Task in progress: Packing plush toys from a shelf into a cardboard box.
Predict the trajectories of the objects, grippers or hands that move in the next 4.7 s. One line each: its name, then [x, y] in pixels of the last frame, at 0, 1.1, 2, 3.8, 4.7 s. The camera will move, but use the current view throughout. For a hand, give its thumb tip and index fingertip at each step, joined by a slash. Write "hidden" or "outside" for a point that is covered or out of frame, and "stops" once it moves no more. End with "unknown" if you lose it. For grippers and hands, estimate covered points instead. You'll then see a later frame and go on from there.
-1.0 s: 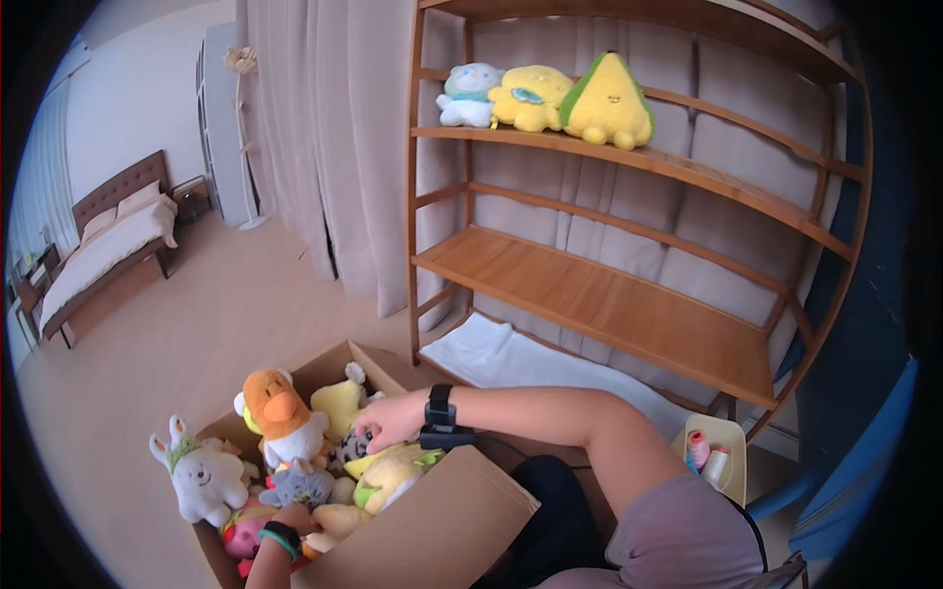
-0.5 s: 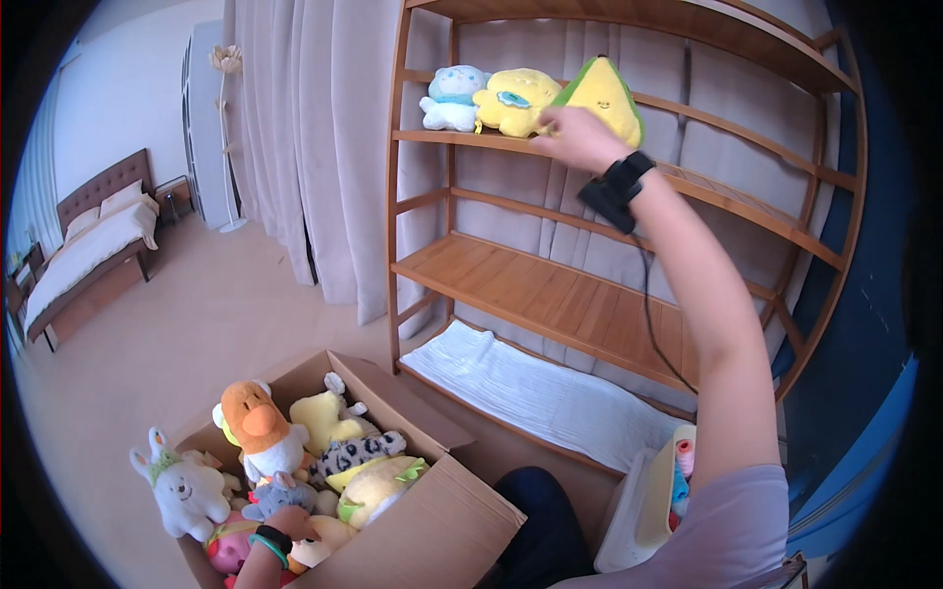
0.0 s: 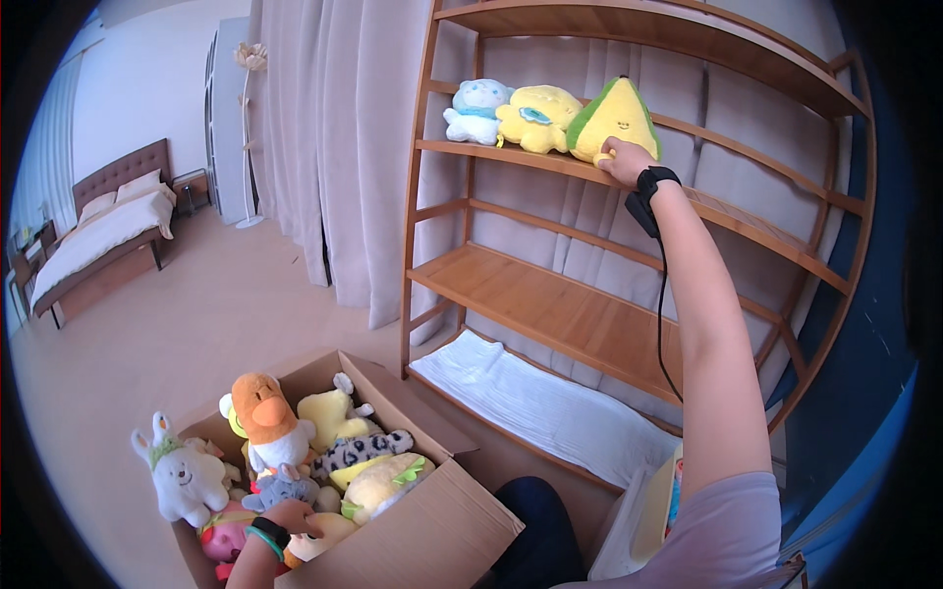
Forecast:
yellow and green triangular plush: [614, 125] [628, 129] [628, 132] [506, 159] [239, 418]
orange and white duck plush: [270, 421] [270, 421] [275, 362] [311, 354] [311, 354]
left hand: [324, 534]/[309, 529] [313, 496]/[286, 472] [291, 380]/[255, 352] [276, 384]/[299, 372] [229, 435]/[224, 424]
right hand: [601, 162]/[604, 152] [642, 149]/[654, 153] [644, 156]/[654, 155] [584, 78]/[589, 66] [322, 488]/[308, 463]

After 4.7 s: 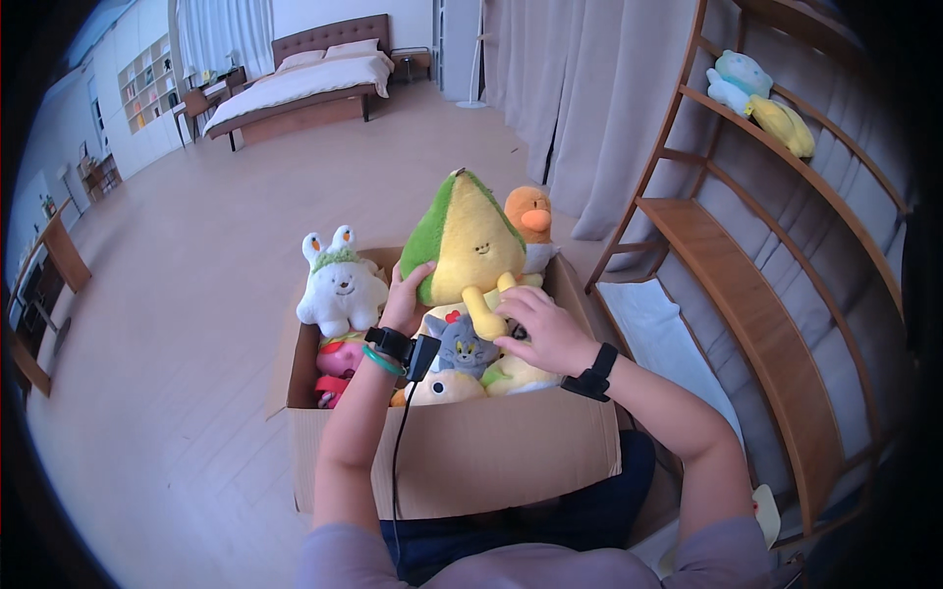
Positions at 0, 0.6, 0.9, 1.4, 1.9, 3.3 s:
yellow and green triangular plush: [464, 244] [465, 264] [460, 264] [464, 261] [463, 276] [461, 286]
left hand: [427, 262]/[422, 253] [426, 277]/[425, 264] [424, 283]/[419, 267] [420, 280]/[415, 262] [424, 292]/[417, 276] [433, 304]/[421, 281]
right hand: [504, 340]/[505, 312] [498, 303]/[496, 305] [492, 309]/[494, 303] [495, 311]/[493, 300] [490, 314]/[489, 310] [515, 309]/[516, 292]

